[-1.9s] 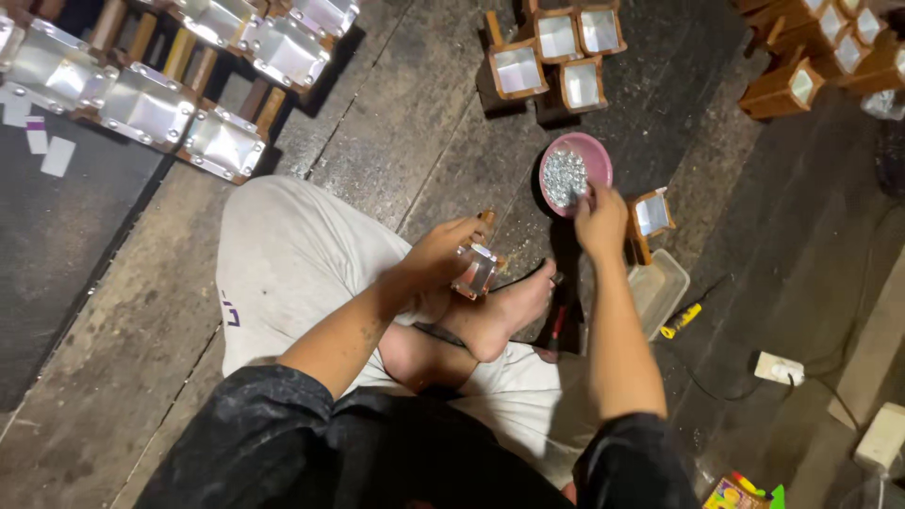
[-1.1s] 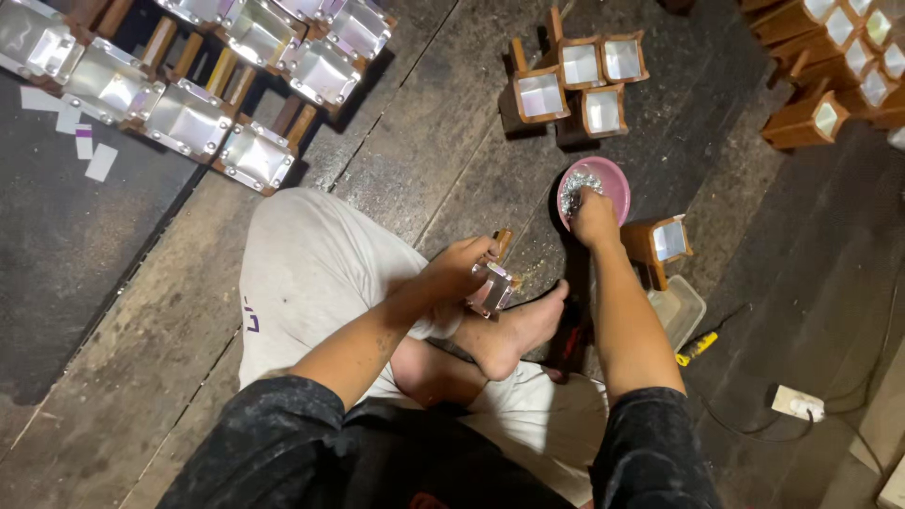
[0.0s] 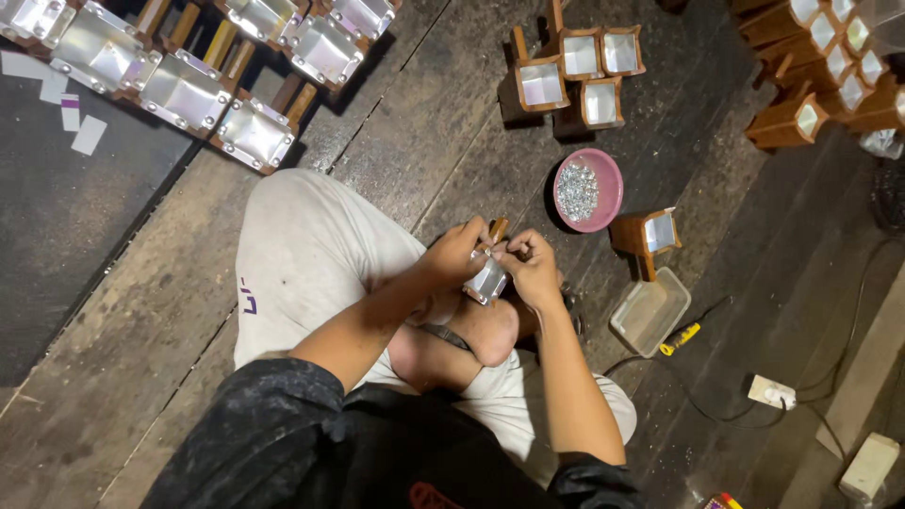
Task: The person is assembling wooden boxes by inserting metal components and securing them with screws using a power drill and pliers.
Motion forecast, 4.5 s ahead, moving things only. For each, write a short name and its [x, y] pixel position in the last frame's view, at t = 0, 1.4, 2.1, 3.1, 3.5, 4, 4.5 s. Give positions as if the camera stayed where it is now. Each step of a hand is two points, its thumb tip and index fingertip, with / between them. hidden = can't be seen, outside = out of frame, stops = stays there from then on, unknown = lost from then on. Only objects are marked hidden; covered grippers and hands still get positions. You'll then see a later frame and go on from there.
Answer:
wooden box with metal lining and handle: [485, 277] [484, 276] [481, 283] [487, 279] [483, 286] [497, 285] [499, 299]
claw hammer with red and black handle: [571, 308] [561, 324] [507, 307] [527, 305] [526, 316] [601, 363] [615, 412]
left hand: [490, 253]/[488, 236] [482, 253]/[486, 243] [485, 256]/[483, 242] [484, 258]/[479, 246] [482, 257]/[477, 246] [489, 265]/[496, 253] [496, 263]/[514, 252]
right hand: [496, 253]/[510, 246] [556, 320]/[571, 328] [494, 313]/[517, 296] [494, 308]/[510, 292] [499, 312]/[510, 308] [549, 361]/[580, 345] [551, 377]/[588, 356]

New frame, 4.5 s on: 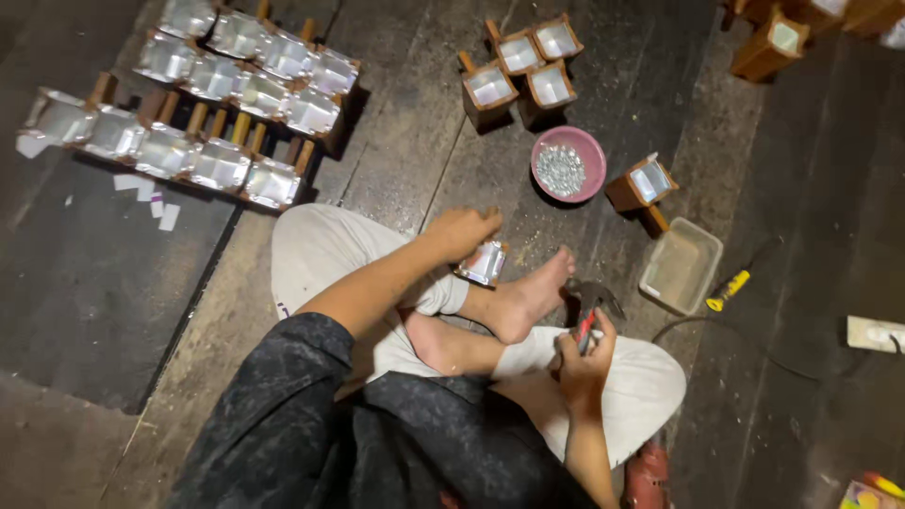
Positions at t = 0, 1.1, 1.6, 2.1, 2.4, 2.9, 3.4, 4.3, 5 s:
wooden box with metal lining and handle: [482, 262] outside outside outside outside outside [141, 2] stops
wooden box with metal lining and handle: [488, 91] [488, 91] [488, 91] [488, 91] [488, 91] [488, 91] [499, 87] [487, 236] [488, 248]
claw hammer with red and black handle: [587, 321] [576, 306] [585, 310] [593, 314] [574, 287] [600, 279] [593, 280] stops
left hand: [483, 239]/[499, 227] [128, 31]/outside outside [132, 19]/outside [137, 12]/outside [149, 21]/outside [499, 79]/[492, 62] [470, 230]/[484, 208] [480, 244]/[476, 219]

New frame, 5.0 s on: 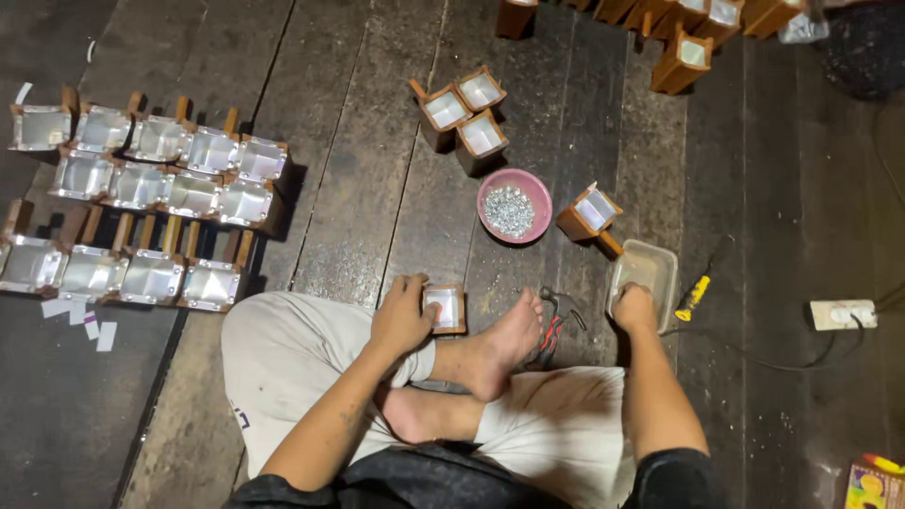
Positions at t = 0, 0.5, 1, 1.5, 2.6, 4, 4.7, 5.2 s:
dark red power drill: [653, 488] [653, 488] [653, 488] [653, 488] [653, 488] [653, 488] [670, 497] [614, 423]
left hand: [435, 308]/[427, 281] [438, 303]/[438, 280] [432, 302]/[432, 280] [427, 301]/[432, 277] [428, 286]/[439, 276] [438, 283]/[444, 270] [437, 288]/[440, 276] [440, 291]/[442, 273]
right hand: [621, 296]/[624, 293] [535, 286]/[536, 276] [447, 283]/[445, 277] [440, 287]/[439, 284] [443, 288]/[445, 283] [482, 307]/[496, 285] [664, 493]/[665, 481] unknown

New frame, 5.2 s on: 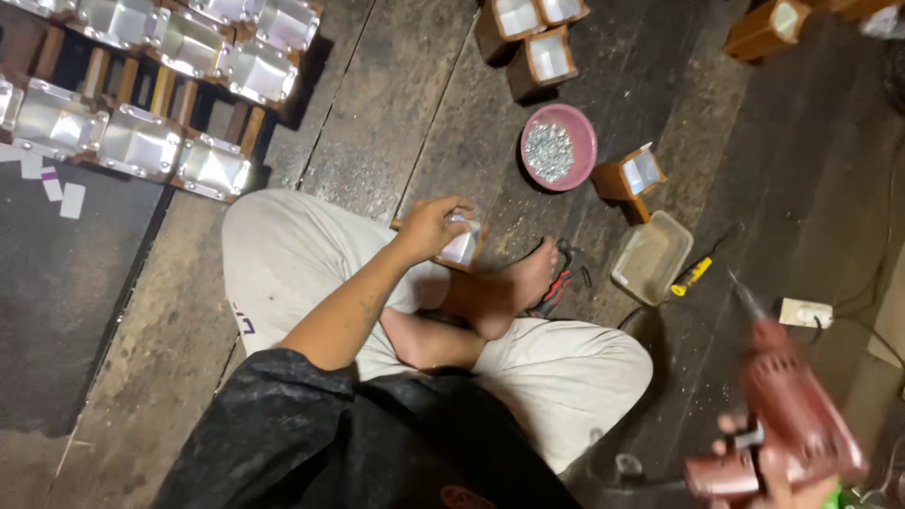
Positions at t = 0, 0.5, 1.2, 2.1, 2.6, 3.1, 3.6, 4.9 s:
dark red power drill: [605, 383] [586, 248] [553, 236] [531, 227] [523, 228] [545, 231] [518, 229] [503, 221]

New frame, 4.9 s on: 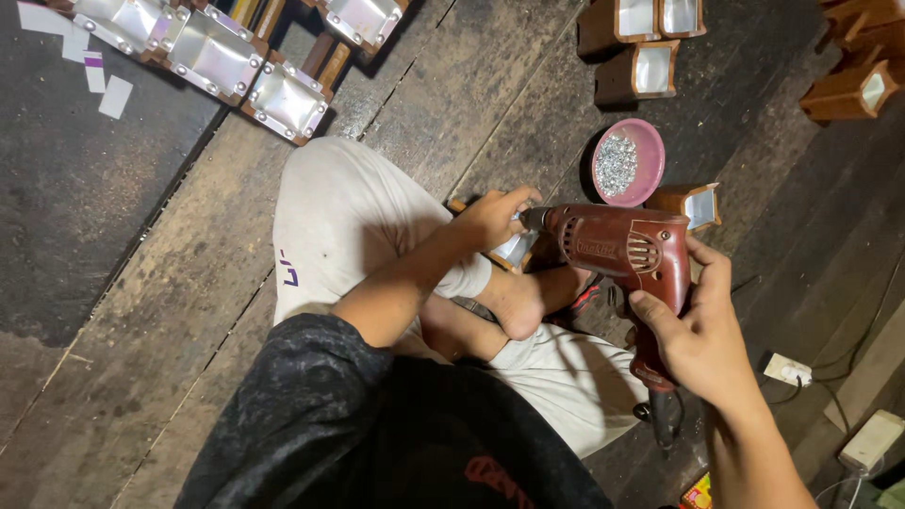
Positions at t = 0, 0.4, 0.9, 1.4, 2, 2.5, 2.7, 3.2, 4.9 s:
dark red power drill: [628, 247] [629, 248] [626, 250] [623, 252] [623, 253] [624, 252] [624, 251] [625, 246] [766, 442]
right hand: [640, 298]/[683, 240] [641, 300]/[685, 244] [638, 302]/[684, 245] [635, 302]/[681, 245] [635, 303]/[681, 245] [637, 303]/[682, 246] [638, 303]/[681, 248] [636, 296]/[676, 245] [763, 493]/[803, 487]

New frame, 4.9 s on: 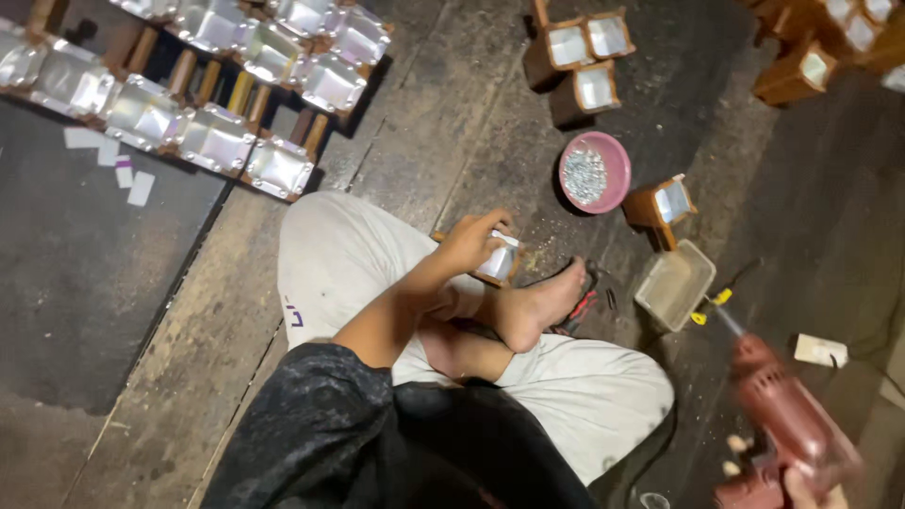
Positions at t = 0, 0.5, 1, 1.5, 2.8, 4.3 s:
claw hammer with red and black handle: [584, 301] [584, 301] [584, 301] [584, 301] [584, 301] [570, 285]
dark red power drill: [786, 417] [632, 491] [625, 490] hidden hidden hidden
right hand: [796, 472]/[838, 460] [635, 507]/[637, 505] [678, 471]/[666, 470] [591, 200]/[589, 189] [517, 243]/[516, 238] [557, 304]/[572, 285]

